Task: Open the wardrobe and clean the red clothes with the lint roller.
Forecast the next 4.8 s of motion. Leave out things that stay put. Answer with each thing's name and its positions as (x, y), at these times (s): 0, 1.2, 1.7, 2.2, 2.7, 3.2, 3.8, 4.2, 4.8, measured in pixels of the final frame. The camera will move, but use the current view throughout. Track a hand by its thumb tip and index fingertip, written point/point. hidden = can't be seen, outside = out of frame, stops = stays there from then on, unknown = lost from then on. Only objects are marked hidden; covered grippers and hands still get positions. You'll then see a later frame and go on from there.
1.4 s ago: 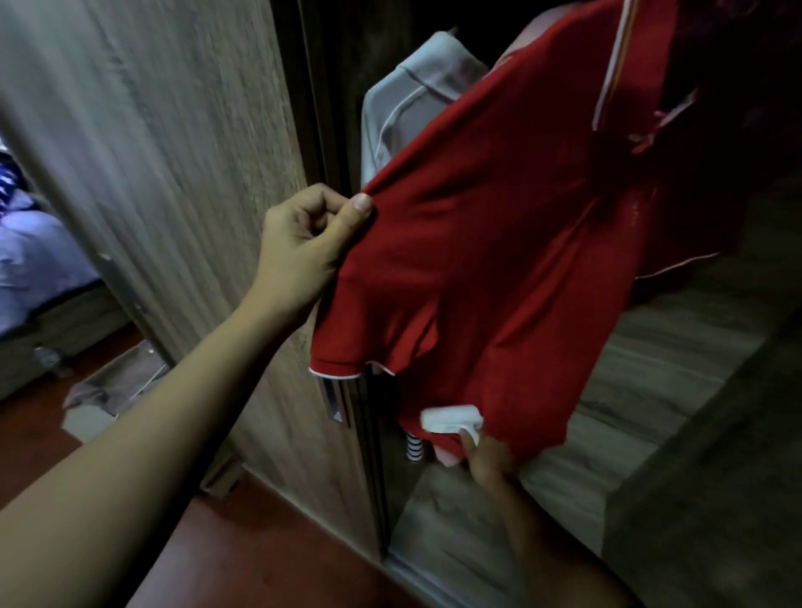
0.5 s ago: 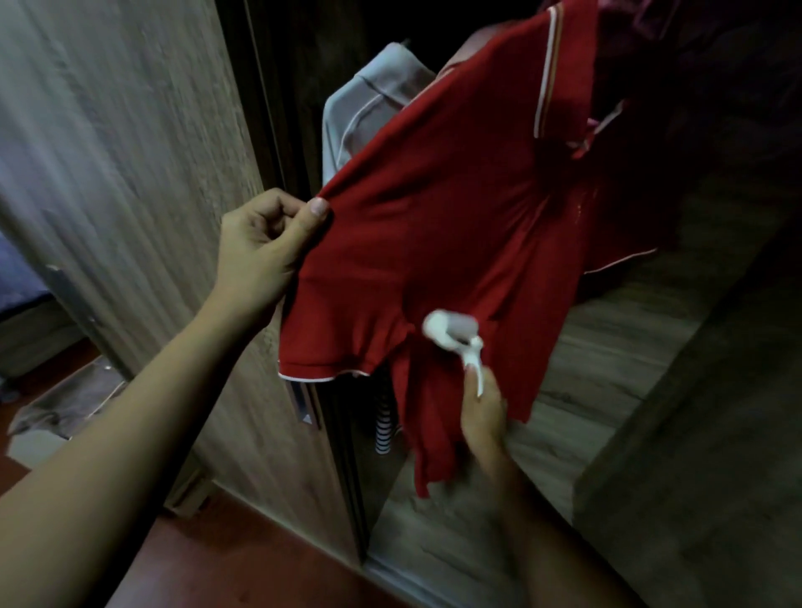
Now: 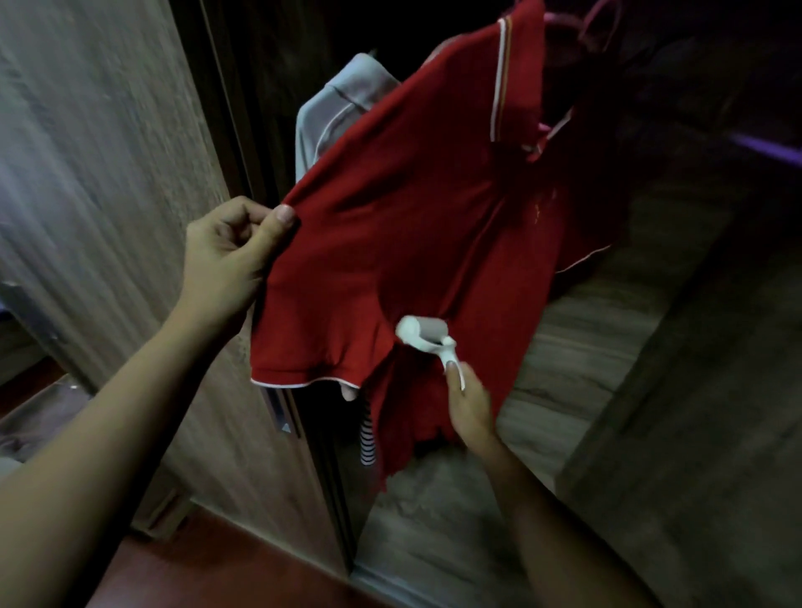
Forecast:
white lint roller: (430, 338) hidden (455, 231) (465, 158) (369, 281) (415, 334) (419, 353) (469, 174) (472, 302)
red polo shirt with white trim: (426, 238) (421, 245) (411, 259) (408, 261) (434, 252) (412, 238) (413, 230) (403, 240) (427, 225)

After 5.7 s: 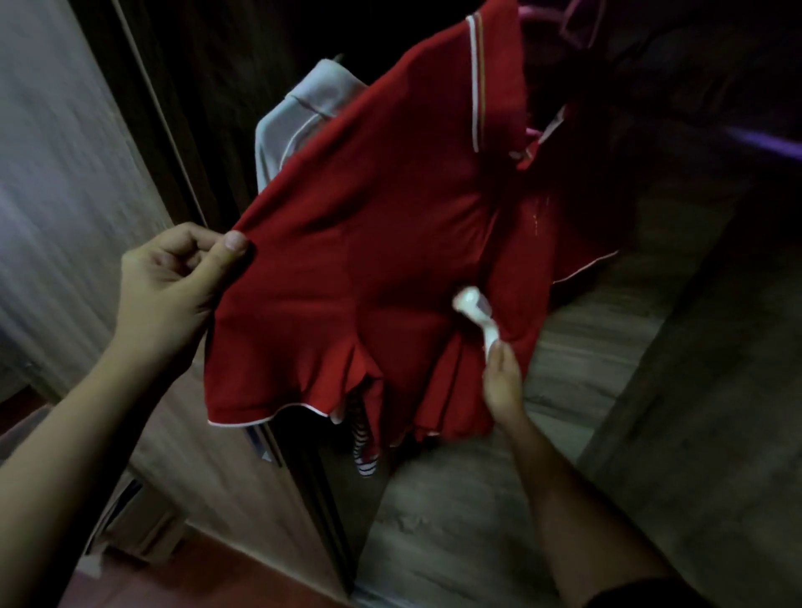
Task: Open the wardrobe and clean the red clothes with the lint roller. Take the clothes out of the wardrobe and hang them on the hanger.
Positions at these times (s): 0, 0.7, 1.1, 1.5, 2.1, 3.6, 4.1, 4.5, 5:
white lint roller: (476, 310) (446, 400) (451, 216) (403, 294) (320, 369) hidden hidden hidden hidden
red polo shirt with white trim: (407, 244) (400, 257) (395, 267) (417, 237) (414, 259) (620, 183) stops
right hand: (503, 337)/(491, 342) (459, 417)/(451, 416) (480, 260)/(463, 272) (425, 337)/(413, 353) (351, 418)/(341, 440) unknown

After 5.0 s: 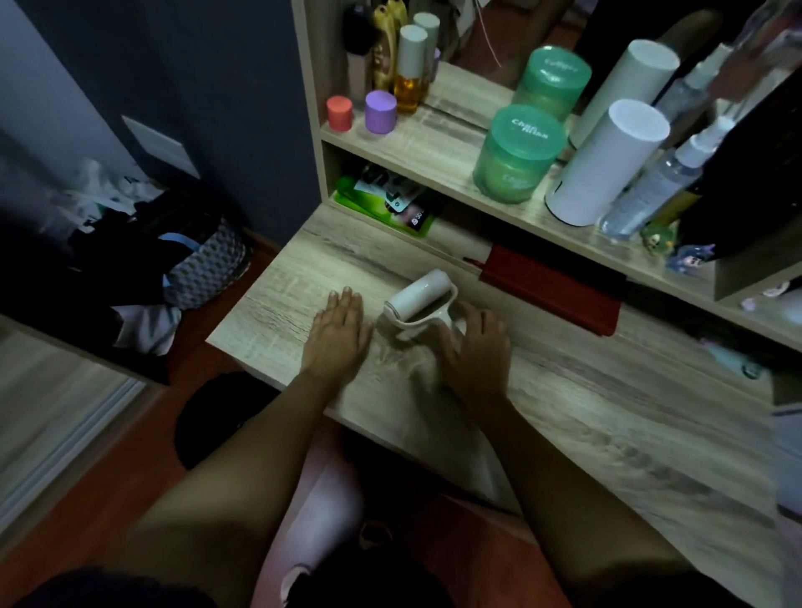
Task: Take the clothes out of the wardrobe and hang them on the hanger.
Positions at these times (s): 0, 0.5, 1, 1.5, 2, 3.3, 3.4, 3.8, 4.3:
left hand: (366, 318)/(352, 289) outside unknown
right hand: (438, 323)/(455, 316) outside unknown

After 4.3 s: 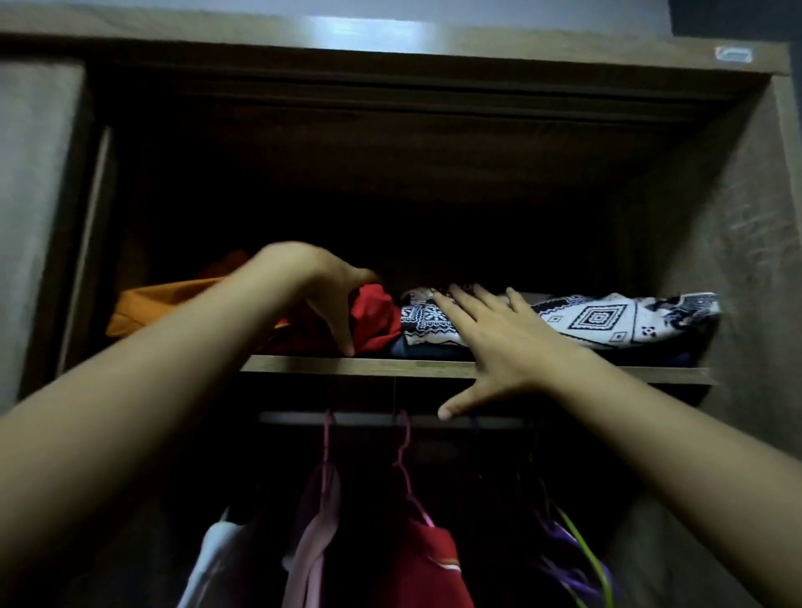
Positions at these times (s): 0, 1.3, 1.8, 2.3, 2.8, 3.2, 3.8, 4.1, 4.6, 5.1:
red polo shirt with yellow trim: (366, 318) (271, 233) outside outside outside outside hidden hidden hidden hidden
black and white patterned garment: (570, 320) (555, 313) stops
left hand: (342, 359)/(368, 282) (225, 209)/(243, 121) outside/(225, 548) outside outside outside outside outside (198, 565)/(242, 493) outside
right hand: (439, 415)/(435, 283) (407, 409)/(492, 249) outside/(380, 516) outside outside outside outside outside outside outside

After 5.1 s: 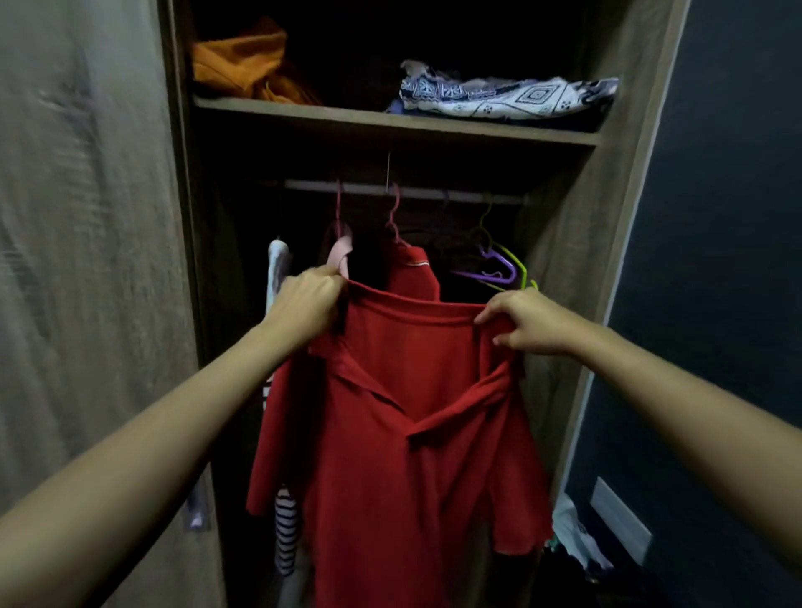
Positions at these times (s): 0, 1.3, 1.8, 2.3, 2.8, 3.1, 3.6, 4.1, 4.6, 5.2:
red polo shirt with yellow trim: (407, 458) (542, 434) (548, 439) (545, 451) (538, 463) (523, 452) (511, 487) (466, 536) (446, 524) (424, 520)
purple plastic hanger: (491, 266) (509, 267) (516, 260) (462, 274) (416, 306) (436, 341) (433, 305) (449, 398) (460, 346) (422, 341)
left hand: (335, 303)/(337, 296) (509, 246)/(490, 252) (512, 237)/(505, 240) (488, 343)/(488, 331) (348, 343)/(353, 335) (386, 362)/(383, 355) (438, 426)/(430, 399) (321, 456)/(346, 428) (375, 383)/(356, 344) (332, 351)/(320, 368)
right hand: (506, 338)/(479, 320) (556, 345)/(560, 342) (555, 343)/(560, 341) (550, 339)/(549, 324) (541, 336)/(531, 315) (495, 343)/(472, 320) (447, 295)/(457, 288) (465, 388)/(470, 376) (468, 346)/(487, 362) (485, 352)/(474, 365)

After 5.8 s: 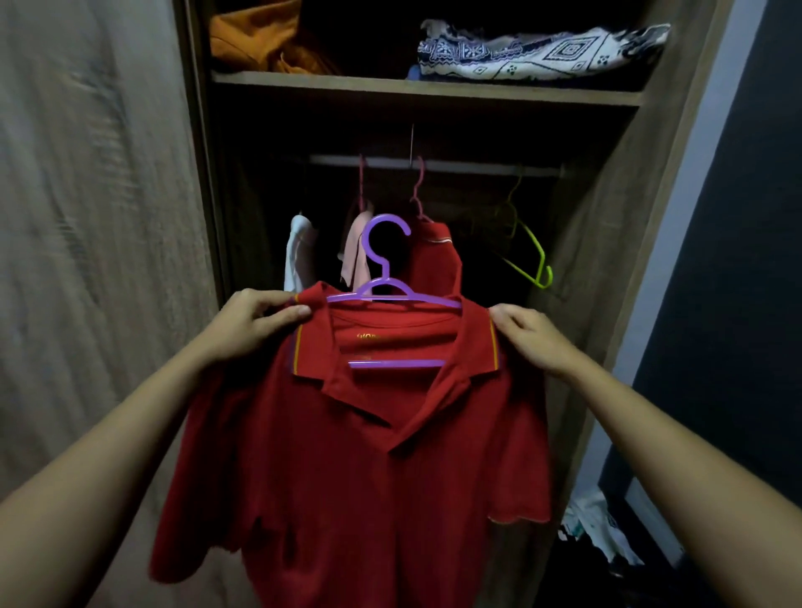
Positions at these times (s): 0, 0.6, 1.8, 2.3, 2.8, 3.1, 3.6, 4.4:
red polo shirt with white trim: (434, 261) (434, 261) (430, 340) (392, 320) (395, 310) (395, 330) (395, 276) (395, 276)
red polo shirt with yellow trim: (376, 476) (401, 470) (509, 343) (456, 316) (456, 316) (463, 340) (453, 277) (453, 277)
purple plastic hanger: (386, 295) (425, 292) (506, 213) (462, 173) (460, 178) (467, 179) hidden hidden
orange garment: (261, 40) (261, 40) (261, 40) (261, 40) (261, 40) (261, 40) (261, 40) (309, 48)
left hand: (309, 310)/(311, 320) (370, 325)/(347, 337) (454, 231)/(411, 214) (418, 235)/(411, 219) (410, 235)/(399, 215) (408, 242)/(393, 226) (385, 52)/(390, 21) (324, 69)/(300, 19)
right hand: (483, 311)/(476, 329) (455, 302)/(451, 296) (495, 264)/(489, 236) (453, 226)/(447, 208) (455, 230)/(462, 216) (466, 241)/(481, 209) (415, 171)/(423, 121) (415, 142)/(425, 72)

